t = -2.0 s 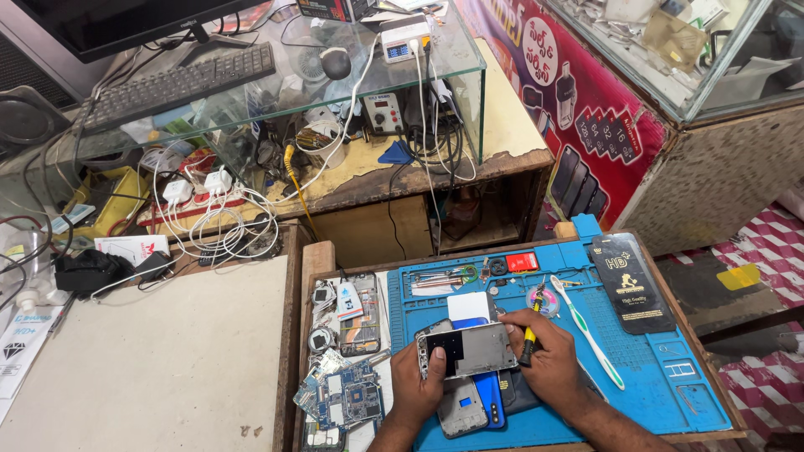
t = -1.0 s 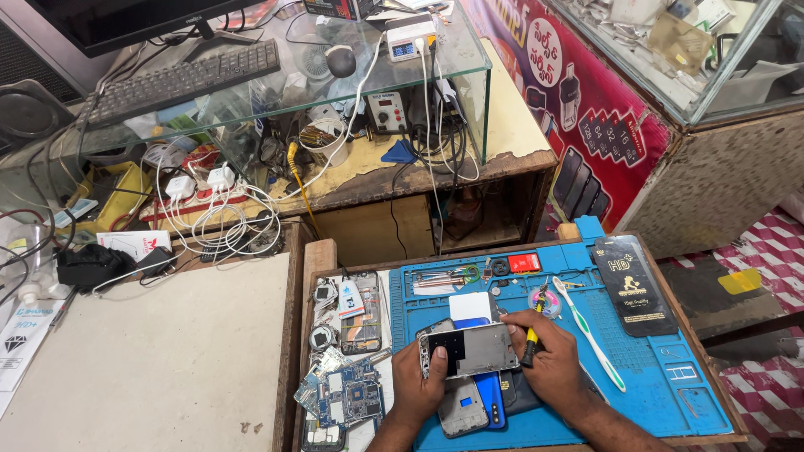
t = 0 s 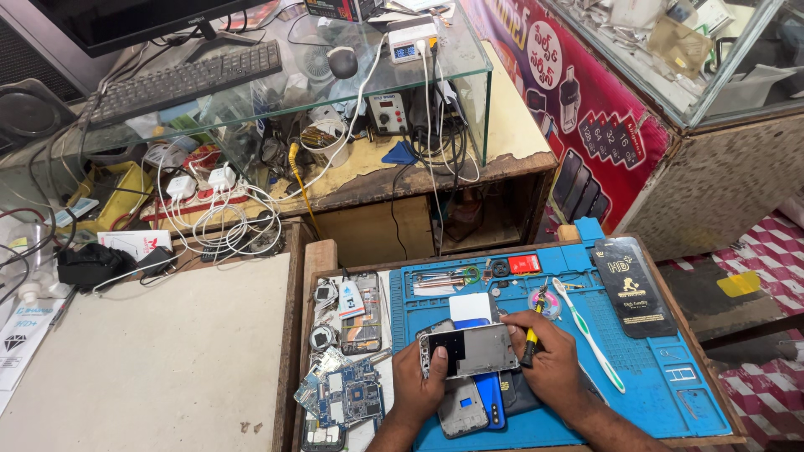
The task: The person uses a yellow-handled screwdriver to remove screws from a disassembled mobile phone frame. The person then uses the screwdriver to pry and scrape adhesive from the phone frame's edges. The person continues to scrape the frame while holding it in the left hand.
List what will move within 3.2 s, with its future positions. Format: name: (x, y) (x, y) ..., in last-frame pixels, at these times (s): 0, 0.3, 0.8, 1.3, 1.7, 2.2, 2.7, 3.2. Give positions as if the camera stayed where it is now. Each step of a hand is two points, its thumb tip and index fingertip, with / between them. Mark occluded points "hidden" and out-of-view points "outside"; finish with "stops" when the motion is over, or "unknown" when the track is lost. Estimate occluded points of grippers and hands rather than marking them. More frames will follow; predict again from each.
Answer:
silver and black phone frame: (469, 352) (469, 353) (471, 353) (471, 351) (452, 330) (443, 338) (428, 343) (432, 345)
yellow-handled screwdriver: (534, 329) (534, 330) (535, 331) (536, 331) (522, 343) (530, 335) (478, 407) (471, 401)
left hand: (443, 346)/(446, 347) (443, 347)/(446, 347) (443, 348)/(447, 350) (443, 343)/(444, 340) (431, 336)/(451, 332) (426, 327)/(445, 325) (400, 322)/(443, 309) (395, 323)/(456, 331)
right hand: (508, 329)/(504, 319) (509, 329)/(504, 320) (509, 330)/(505, 319) (510, 330)/(507, 319) (493, 355)/(489, 333) (549, 357)/(513, 319) (455, 411)/(449, 395) (452, 406)/(444, 387)

